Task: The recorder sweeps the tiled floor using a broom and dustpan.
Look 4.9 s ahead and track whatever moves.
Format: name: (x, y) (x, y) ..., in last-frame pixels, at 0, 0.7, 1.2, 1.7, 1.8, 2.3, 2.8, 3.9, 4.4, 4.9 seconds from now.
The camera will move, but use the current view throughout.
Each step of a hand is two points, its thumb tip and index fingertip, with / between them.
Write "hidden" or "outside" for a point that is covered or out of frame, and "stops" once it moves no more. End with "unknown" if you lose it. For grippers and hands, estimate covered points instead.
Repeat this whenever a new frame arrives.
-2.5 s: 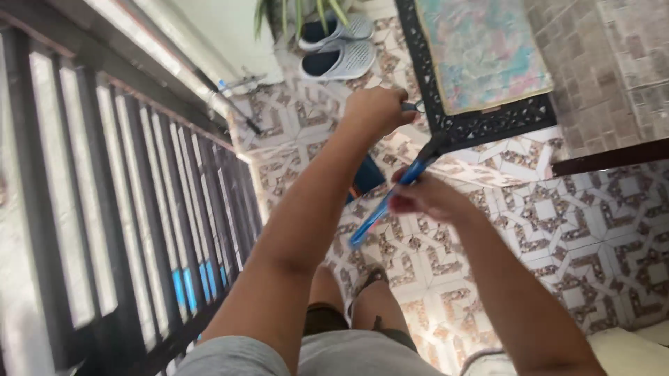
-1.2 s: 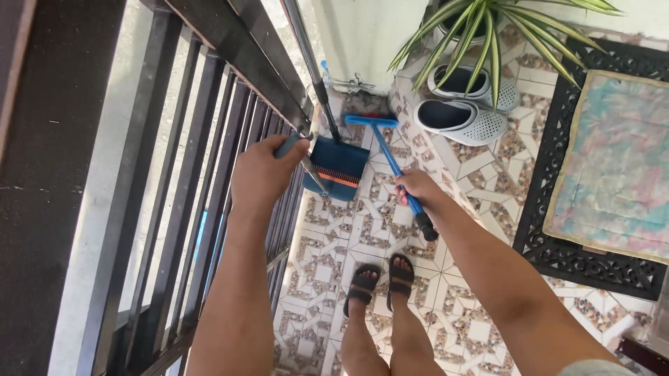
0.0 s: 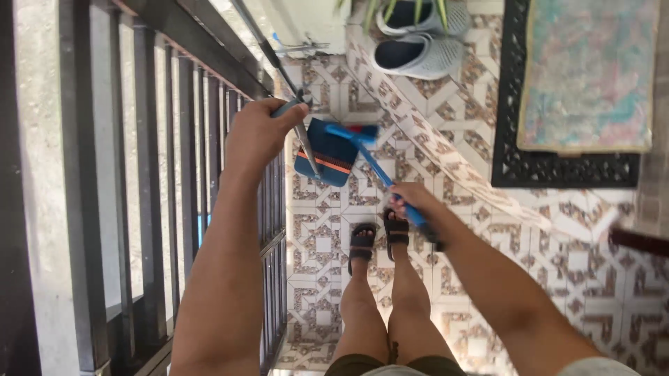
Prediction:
blue broom: (376, 169) (436, 237) (470, 313) (441, 288) (472, 309) (504, 321) (525, 322) (578, 344) outside outside
long-handled teal dustpan: (325, 155) (433, 238) (476, 318) (446, 310) (457, 314) (486, 323) (553, 352) outside outside outside
left hand: (302, 109)/(286, 126) (434, 201)/(410, 187) (423, 300)/(388, 273) (372, 350)/(335, 325) (373, 348)/(336, 324) (426, 328)/(389, 300) (555, 358)/(526, 331) outside outside outside
right hand: (396, 188)/(393, 187) (460, 265)/(454, 263) (489, 344)/(490, 355) (458, 309)/(455, 319) (483, 330)/(479, 338) (521, 341)/(516, 353) (495, 348)/(496, 341) (537, 363)/(539, 356) outside outside

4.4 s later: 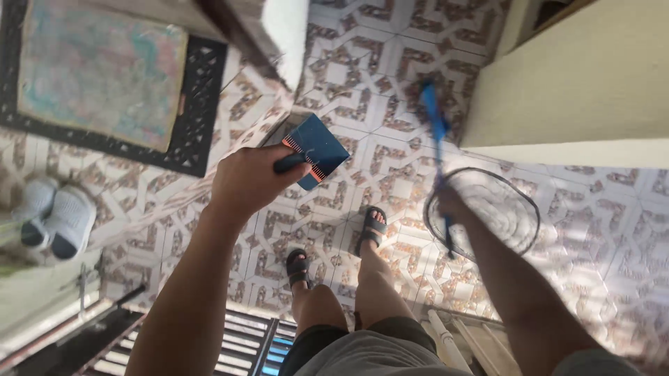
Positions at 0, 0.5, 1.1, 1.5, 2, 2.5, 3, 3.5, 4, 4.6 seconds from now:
blue broom: (438, 155) (434, 195) (401, 293) (443, 307) (460, 277) (511, 234) (495, 179) (511, 149) (491, 133) (443, 52)
long-handled teal dustpan: (313, 153) (466, 108) (530, 243) (517, 319) (498, 304) (524, 197) (550, 142) (557, 65) (518, 32) outside
left hand: (306, 168)/(291, 157) (468, 160)/(457, 142) (510, 291)/(503, 269) (516, 346)/(509, 319) (529, 310)/(516, 283) (561, 189)/(540, 172) (587, 147)/(570, 134) (572, 123)/(548, 113) (514, 61)/(493, 54) outside
right hand: (442, 194)/(441, 193) (435, 228)/(434, 225) (390, 322)/(393, 311) (414, 322)/(416, 320) (422, 308)/(423, 304) (479, 253)/(480, 249) (486, 202)/(482, 204) (512, 170)/(514, 177) (470, 167)/(470, 169) (447, 70)/(443, 65)

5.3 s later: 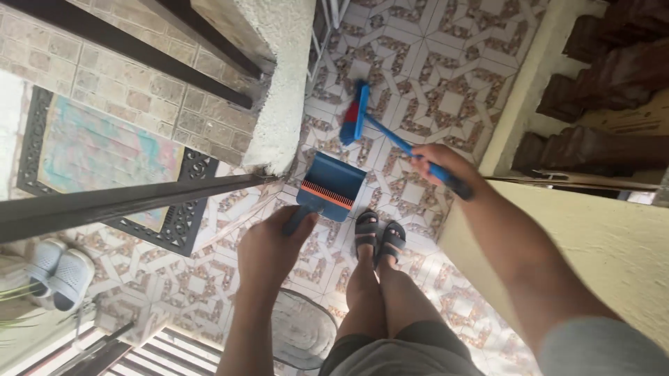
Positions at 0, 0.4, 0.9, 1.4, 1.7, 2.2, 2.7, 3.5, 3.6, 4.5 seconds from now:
blue broom: (393, 138) (374, 136) (415, 57) (495, 14) (422, 17) outside outside outside outside outside
long-handled teal dustpan: (329, 188) (313, 154) (355, 22) outside outside outside outside outside outside outside
left hand: (314, 219)/(301, 216) (307, 171)/(295, 172) (349, 50)/(332, 59) outside outside outside outside outside outside outside
right hand: (407, 157)/(408, 163) (390, 146)/(392, 154) (429, 72)/(431, 78) (522, 25)/(521, 31) (452, 26)/(454, 36) outside outside outside outside outside

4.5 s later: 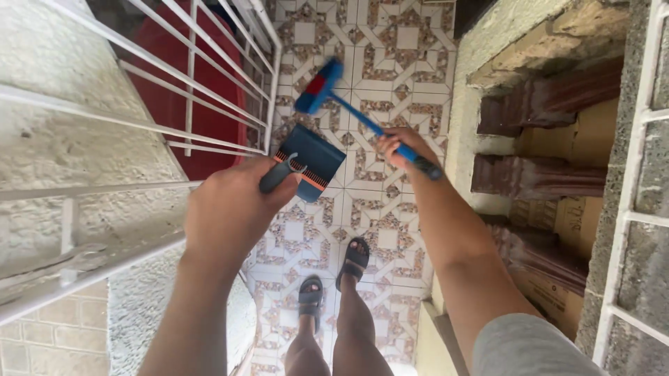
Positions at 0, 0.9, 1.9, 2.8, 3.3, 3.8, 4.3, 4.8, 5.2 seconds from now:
blue broom: (363, 119) (441, 226) (445, 266) (422, 256) (423, 216) (414, 231) (371, 316) (419, 301) (422, 300)
long-handled teal dustpan: (306, 164) (344, 198) (432, 275) (557, 155) (592, 140) (647, 187) (603, 279) (563, 325) (551, 320)
left hand: (295, 178)/(274, 176) (310, 220)/(284, 214) (466, 276)/(450, 249) (579, 211)/(592, 192) (591, 184)/(596, 168) (622, 209)/(623, 191) (594, 286)/(601, 262) (573, 349)/(578, 320) (565, 347)/(574, 319)
right hand: (391, 127)/(385, 134) (459, 258)/(456, 263) (453, 301)/(448, 303) (408, 272)/(406, 273) (398, 206)/(402, 207) (380, 198)/(380, 202) (357, 283)/(356, 286) (394, 273)/(392, 276) (391, 281)/(390, 281)

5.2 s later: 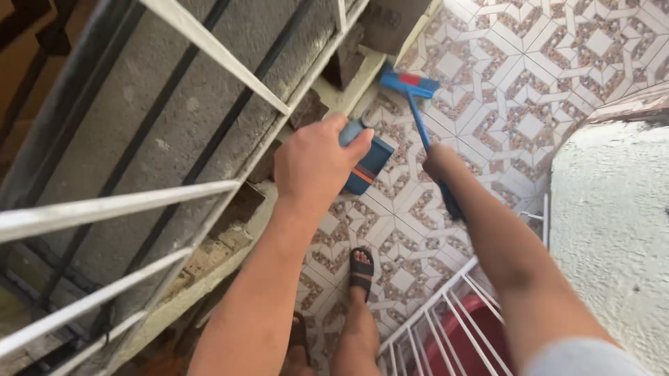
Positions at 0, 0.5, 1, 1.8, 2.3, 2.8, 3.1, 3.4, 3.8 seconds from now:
blue broom: (419, 124) (426, 199) (417, 218) (554, 211) (554, 208) (541, 194) (514, 205) (540, 111) (554, 70)
long-handled teal dustpan: (365, 163) (368, 174) (375, 181) (473, 196) (584, 192) (666, 133) (633, 74) (571, 36) (515, 4)
left hand: (371, 138)/(342, 145) (375, 152)/(348, 159) (390, 172)/(361, 171) (497, 230)/(469, 215) (593, 205)/(559, 189) (668, 148)/(630, 130) (654, 86)/(608, 79) (591, 17)/(545, 25) (515, 2)/(476, 20)
right hand: (437, 165)/(435, 159) (451, 226)/(444, 208) (444, 247)/(441, 233) (535, 246)/(533, 242) (529, 230)/(527, 229) (508, 218)/(513, 216) (527, 237)/(521, 221) (520, 141)/(523, 139) (554, 97)/(550, 98)

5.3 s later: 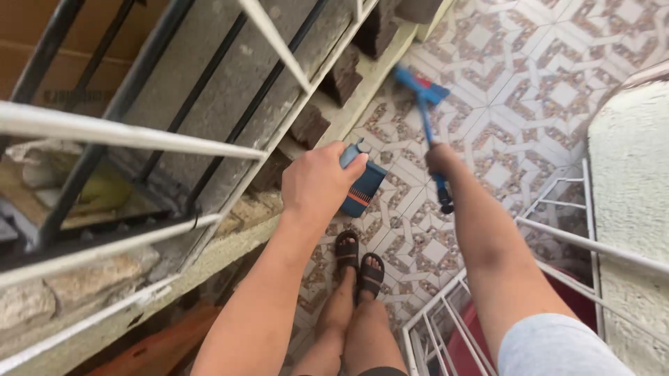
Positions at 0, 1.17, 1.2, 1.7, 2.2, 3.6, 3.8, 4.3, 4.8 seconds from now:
blue broom: (428, 126) (370, 277) (366, 268) (318, 344) (321, 360) outside outside outside outside
long-handled teal dustpan: (360, 182) (233, 358) (224, 369) outside outside outside outside outside outside
left hand: (362, 158)/(340, 163) (221, 365)/(215, 349) outside/(206, 359) outside outside outside outside outside outside
right hand: (425, 167)/(426, 162) (377, 312)/(377, 294) (374, 305)/(376, 289) outside/(336, 355) outside/(340, 369) outside outside outside outside

